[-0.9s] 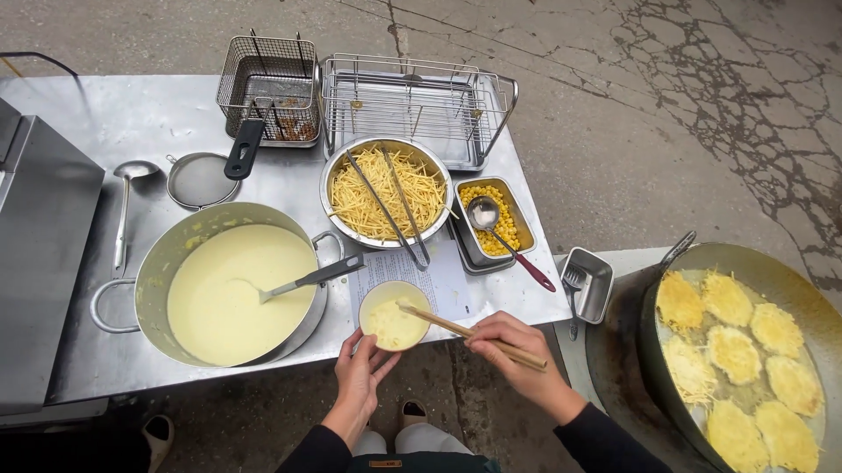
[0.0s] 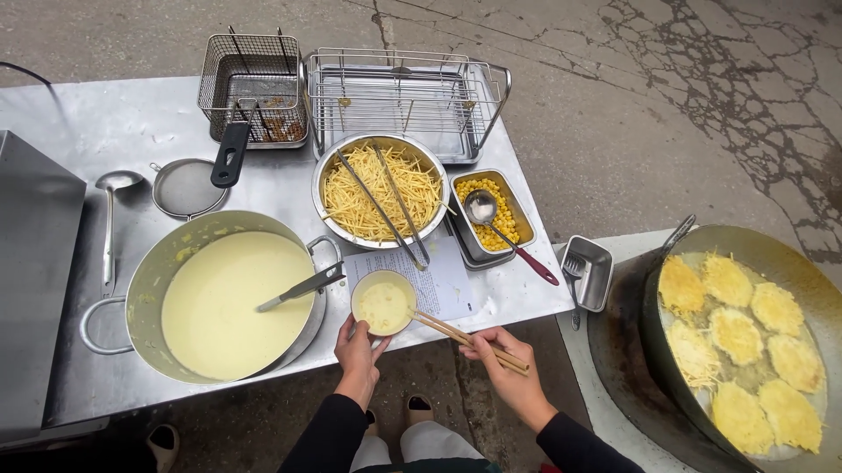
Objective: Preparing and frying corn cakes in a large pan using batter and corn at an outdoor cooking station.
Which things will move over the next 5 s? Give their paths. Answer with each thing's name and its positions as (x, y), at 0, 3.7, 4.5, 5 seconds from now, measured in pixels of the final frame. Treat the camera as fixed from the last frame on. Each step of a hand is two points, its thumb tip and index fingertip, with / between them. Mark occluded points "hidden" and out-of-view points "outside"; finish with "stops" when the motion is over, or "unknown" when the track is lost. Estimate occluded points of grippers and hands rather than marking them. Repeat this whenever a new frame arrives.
right hand: (472, 340)/(466, 345) outside outside (724, 416)/(715, 402)

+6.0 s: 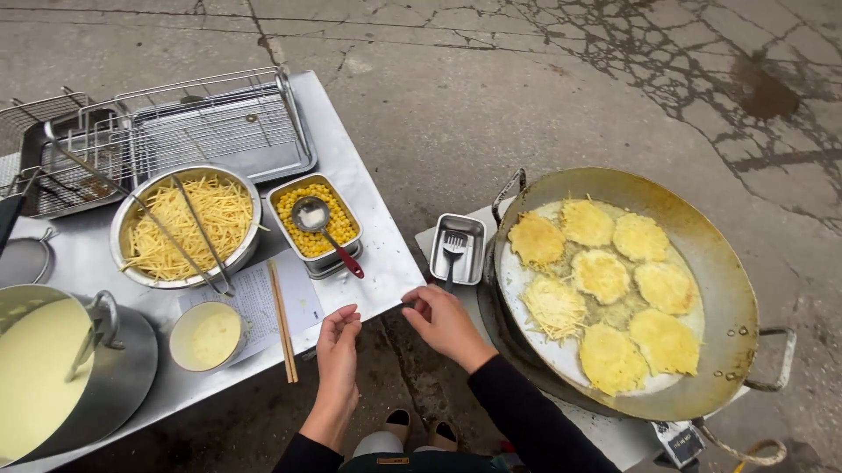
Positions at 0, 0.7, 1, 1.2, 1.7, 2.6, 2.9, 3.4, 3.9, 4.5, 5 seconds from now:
metal tongs: (184, 236) (240, 233) (528, 261) (633, 281) (641, 324) (665, 329) (648, 316) (668, 324) (631, 287) (665, 283) (695, 291)
pale scalloped fritter: (600, 275) (600, 275) (600, 275) (600, 275) (600, 275) (600, 275) (604, 271) (618, 273) stops
left hand: (353, 320)/(352, 306) (295, 308)/(273, 307) (494, 360)/(494, 346) (520, 376)/(522, 360) (524, 393)/(529, 383) (511, 395)/(515, 385) (509, 396)/(513, 385) (502, 395)/(505, 385) (495, 402)/(498, 391) (482, 397)/(485, 386) (510, 403)/(512, 392)
right hand: (408, 312)/(405, 305) (338, 315)/(335, 302) (496, 313)/(489, 299) (620, 345)/(639, 323) (675, 368)/(656, 326) (703, 367)/(679, 325) (687, 359)/(662, 317) (704, 368)/(682, 324) (636, 309)/(639, 311) (669, 316)/(684, 297) (694, 325)/(703, 306)

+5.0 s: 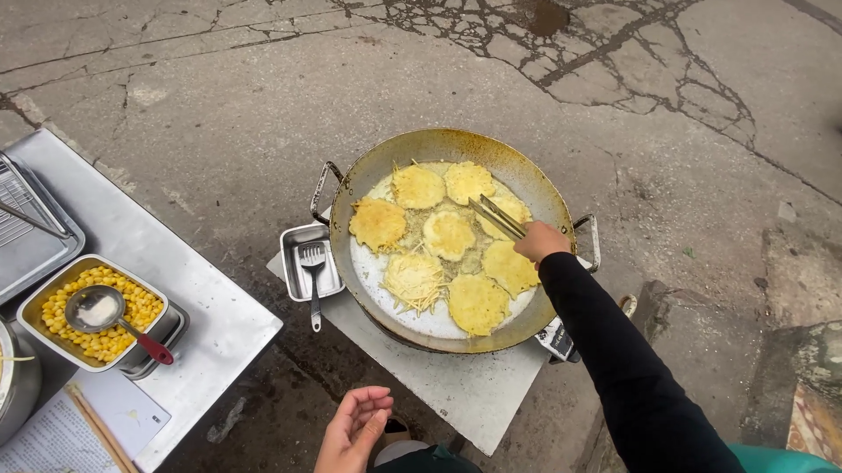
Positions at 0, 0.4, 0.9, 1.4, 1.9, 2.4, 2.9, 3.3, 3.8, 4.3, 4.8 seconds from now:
metal tongs: (503, 221) (491, 217) (453, 219) (441, 229) (437, 243) (464, 251) (458, 258) (419, 237) (435, 205) (425, 202) (474, 201)
left hand: (381, 407)/(385, 392) (365, 412)/(366, 397) (366, 406)/(368, 390) (361, 401)/(364, 387) (366, 401)/(371, 385) (354, 405)/(360, 389) (344, 412)/(349, 397) (346, 412)/(350, 396) (345, 410)/(347, 396) (342, 402)/(345, 388) (345, 403)/(350, 390)
right hand: (519, 247)/(523, 226) (515, 235)/(506, 212) (478, 232)/(463, 208) (479, 242)/(457, 219) (471, 249)/(439, 231) (472, 264)/(469, 261) (468, 273)/(477, 263) (446, 256)/(441, 233) (456, 232)/(459, 224) (444, 228)/(445, 222) (478, 220)/(485, 212)

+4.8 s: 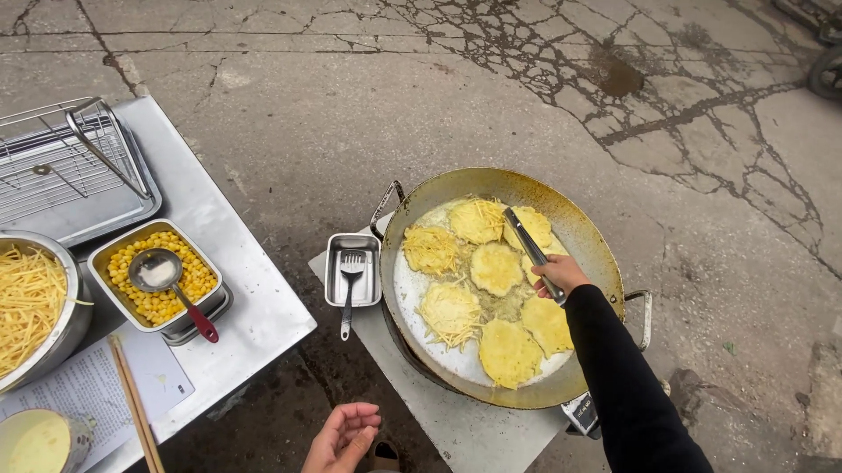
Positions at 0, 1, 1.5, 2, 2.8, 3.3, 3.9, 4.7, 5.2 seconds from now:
metal tongs: (531, 250) (534, 280) (537, 304) (558, 303) (577, 381) (602, 349) (571, 312) (565, 291) (608, 308)
round yellow fritter: (545, 263) (545, 263) (545, 263) (545, 263) (545, 263) (545, 263) (545, 263) (559, 264) (557, 275)
left hand: (371, 423)/(376, 410) (454, 400)/(459, 388) (426, 395)/(434, 383) (410, 392)/(417, 380) (430, 402)/(438, 392) (432, 409)/(440, 398) (426, 409)/(432, 398) (415, 400)/(421, 388) (417, 396)/(424, 386)
right hand: (533, 270)/(540, 262) (545, 319)/(560, 293) (545, 336)/(551, 314) (575, 342)/(573, 317) (601, 418)/(606, 399) (618, 388)/(618, 385) (590, 355)/(593, 324) (590, 337)/(587, 305) (611, 335)/(627, 325)

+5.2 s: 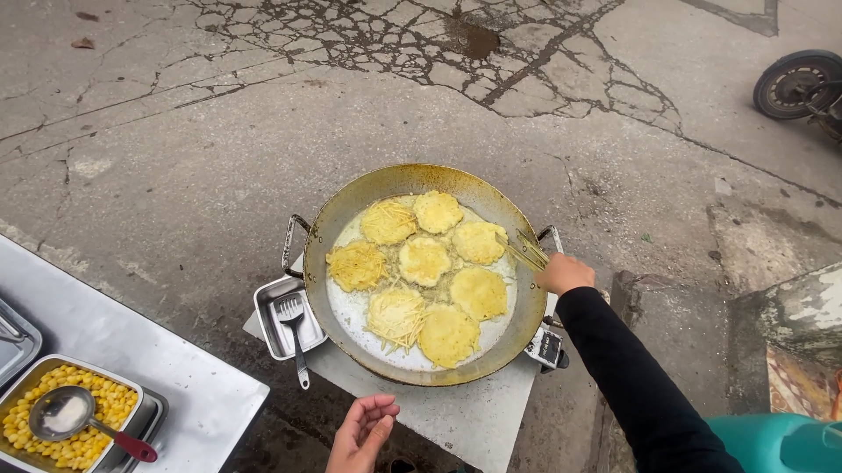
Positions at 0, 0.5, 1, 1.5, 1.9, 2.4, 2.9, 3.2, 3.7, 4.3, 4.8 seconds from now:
metal tongs: (529, 254) (469, 245) (463, 240) (483, 226) (490, 240) (458, 275) (459, 286) (456, 273) (488, 284) (485, 308) (382, 280)
left hand: (388, 413)/(393, 399) (382, 421)/(383, 406) (367, 428)/(367, 414) (369, 423)/(369, 408) (361, 425)/(362, 410) (374, 427)/(377, 411) (373, 437)/(377, 422) (371, 441)/(376, 425) (370, 443)/(374, 427) (384, 443)/(389, 427) (374, 445)/(379, 428)
right hand: (539, 276)/(549, 262) (494, 267)/(484, 239) (480, 256)/(472, 233) (490, 246)/(498, 229) (507, 260)/(510, 242) (498, 299)/(481, 268) (495, 308)/(469, 281) (491, 303)/(476, 275) (496, 303)/(509, 288) (505, 335)/(506, 307) (410, 302)/(404, 279)

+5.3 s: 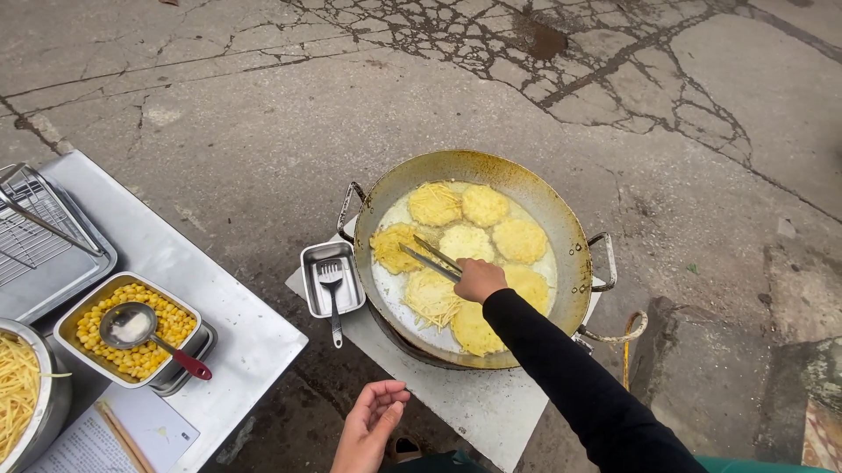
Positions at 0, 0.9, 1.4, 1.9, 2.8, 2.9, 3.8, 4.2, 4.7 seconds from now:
metal tongs: (435, 260) (456, 240) (520, 237) (544, 303) (540, 261) (543, 263) (523, 330) (548, 336) (542, 345)
left hand: (398, 398)/(404, 386) (385, 406)/(388, 392) (393, 403)/(396, 389) (421, 402)/(426, 390) (431, 406)/(435, 393) (428, 404)/(432, 391) (459, 391)/(463, 380) stops
right hand: (467, 285)/(460, 262) (484, 262)/(478, 242) (537, 266)/(541, 246) (586, 332)/(563, 304) (558, 284)/(560, 281) (564, 286)/(565, 284) (535, 381)/(552, 352) (555, 381)/(574, 355) (553, 394)/(569, 364)

